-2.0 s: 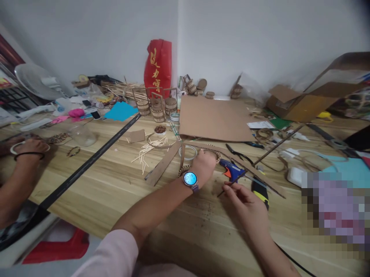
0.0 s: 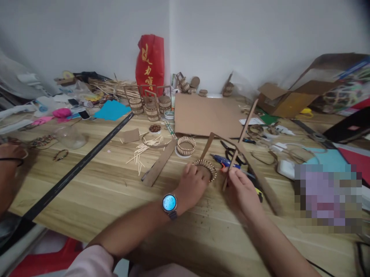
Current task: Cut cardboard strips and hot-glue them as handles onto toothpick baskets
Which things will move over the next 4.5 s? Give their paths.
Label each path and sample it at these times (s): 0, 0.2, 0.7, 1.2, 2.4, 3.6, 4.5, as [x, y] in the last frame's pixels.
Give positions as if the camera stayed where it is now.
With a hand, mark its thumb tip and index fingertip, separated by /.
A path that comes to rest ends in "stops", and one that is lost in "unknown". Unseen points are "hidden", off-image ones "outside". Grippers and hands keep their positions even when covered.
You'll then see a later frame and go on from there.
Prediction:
straight narrow cardboard strip: [240, 142] [241, 151] [229, 158] [228, 160] [223, 159] [215, 154] [215, 152]
blue hot glue gun: [226, 163] [226, 163] [226, 163] [226, 163] [226, 163] [234, 168] [250, 160]
right hand: [229, 169]/[222, 172] [218, 179]/[214, 181] [209, 181]/[207, 186] [209, 182]/[206, 185] [205, 183]/[201, 185] [223, 171]/[231, 169] [252, 167]/[250, 167]

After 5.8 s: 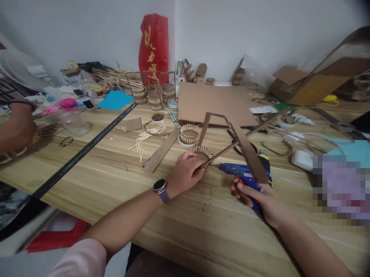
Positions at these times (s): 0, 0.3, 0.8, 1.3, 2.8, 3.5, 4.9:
straight narrow cardboard strip: [240, 140] [227, 111] [254, 125] [256, 127] [260, 111] [257, 113] [250, 109]
blue hot glue gun: [245, 177] [246, 180] [241, 185] [240, 185] [243, 185] [242, 184] [243, 189]
left hand: [201, 168]/[204, 170] [195, 158]/[197, 162] [192, 167]/[195, 167] [196, 165]/[197, 169] stops
right hand: [235, 183]/[232, 186] [234, 186]/[233, 190] [229, 190]/[229, 194] [229, 191]/[229, 191] [230, 188]/[234, 197] [229, 185]/[236, 197] [229, 190]/[233, 193]

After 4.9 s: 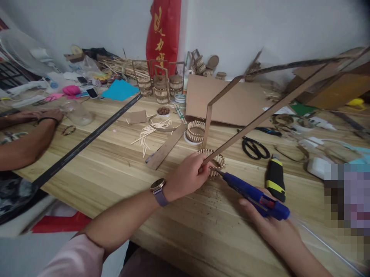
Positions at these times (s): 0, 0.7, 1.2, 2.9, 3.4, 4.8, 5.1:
straight narrow cardboard strip: [276, 108] [260, 97] [258, 97] [257, 95] [249, 92] [244, 92] [244, 91]
left hand: [205, 168]/[204, 171] [204, 167]/[202, 169] [205, 167]/[203, 169] [204, 167]/[203, 169] [204, 165]/[200, 168] [203, 164]/[198, 166] [203, 165]/[197, 166]
right hand: [240, 196]/[242, 199] [236, 197]/[240, 203] [241, 193]/[238, 200] [235, 195]/[239, 201] [237, 195]/[246, 206] [235, 197]/[235, 197] [235, 196]/[239, 203]

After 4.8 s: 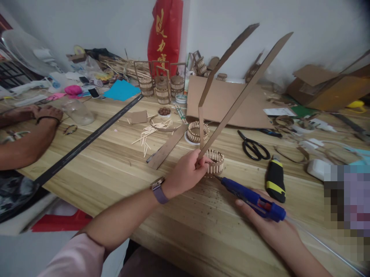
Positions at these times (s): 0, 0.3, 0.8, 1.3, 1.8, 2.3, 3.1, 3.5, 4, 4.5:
straight narrow cardboard strip: [245, 93] [245, 93] [245, 93] [244, 94] [241, 102] [262, 115] [308, 163] [266, 147] [258, 143] [252, 141]
blue hot glue gun: [254, 199] [254, 199] [254, 199] [252, 199] [259, 178] [236, 161] stops
left hand: [204, 164]/[199, 166] [203, 165]/[198, 166] [203, 165]/[198, 166] [204, 165]/[198, 166] [202, 162]/[202, 165] [203, 163]/[207, 167] [205, 169]/[216, 168] [207, 169]/[215, 169] [207, 168]/[214, 168] [210, 173]/[213, 166]
right hand: [235, 197]/[235, 197] [235, 197]/[240, 204] [236, 196]/[241, 203] [233, 199]/[242, 208] [244, 192]/[243, 174] [242, 170]/[245, 167] [233, 179]/[230, 180] [222, 172]/[217, 172] [219, 169]/[212, 169] [218, 167]/[212, 168]

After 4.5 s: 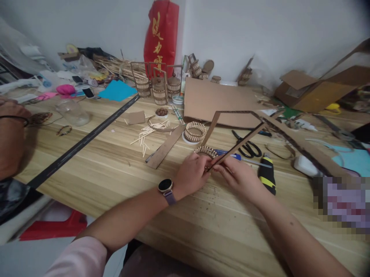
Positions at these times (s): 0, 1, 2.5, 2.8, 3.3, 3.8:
toothpick basket with bent cardboard handle: [206, 158] [208, 152] [217, 159] stops
straight narrow cardboard strip: [246, 139] [179, 116] [183, 129] [184, 129] stops
left hand: [208, 171]/[210, 164] [205, 158]/[205, 148] [214, 168]/[214, 159] stops
right hand: [216, 165]/[210, 166] [217, 169]/[218, 173] [217, 173]/[221, 181] [217, 173]/[220, 182] stops

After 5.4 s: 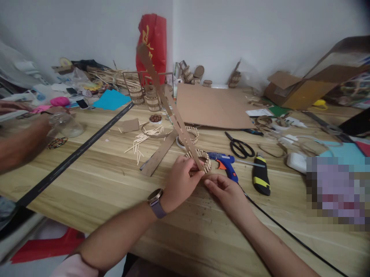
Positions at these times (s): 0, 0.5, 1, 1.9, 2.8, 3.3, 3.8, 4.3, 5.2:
toothpick basket with bent cardboard handle: [199, 162] [196, 167] [197, 166] hidden hidden hidden [203, 168] [207, 177] [206, 179]
straight narrow cardboard strip: [176, 123] [229, 156] [227, 157] [235, 145] [241, 143] [237, 137] [244, 142] [252, 155] [256, 157]
left hand: [200, 172]/[203, 166] [203, 179]/[206, 175] [213, 178]/[210, 169] [227, 165]/[230, 156] [226, 151]/[224, 153] [223, 147]/[221, 146] [200, 142]/[204, 136] [210, 152]/[210, 150] [215, 155]/[214, 152]
right hand: [203, 179]/[205, 184] [214, 172]/[212, 178] [222, 169]/[218, 171] [229, 151]/[225, 159] [229, 148]/[224, 157] [223, 150]/[223, 153] [239, 148]/[234, 147] [246, 164]/[246, 167] [247, 168]/[240, 161]

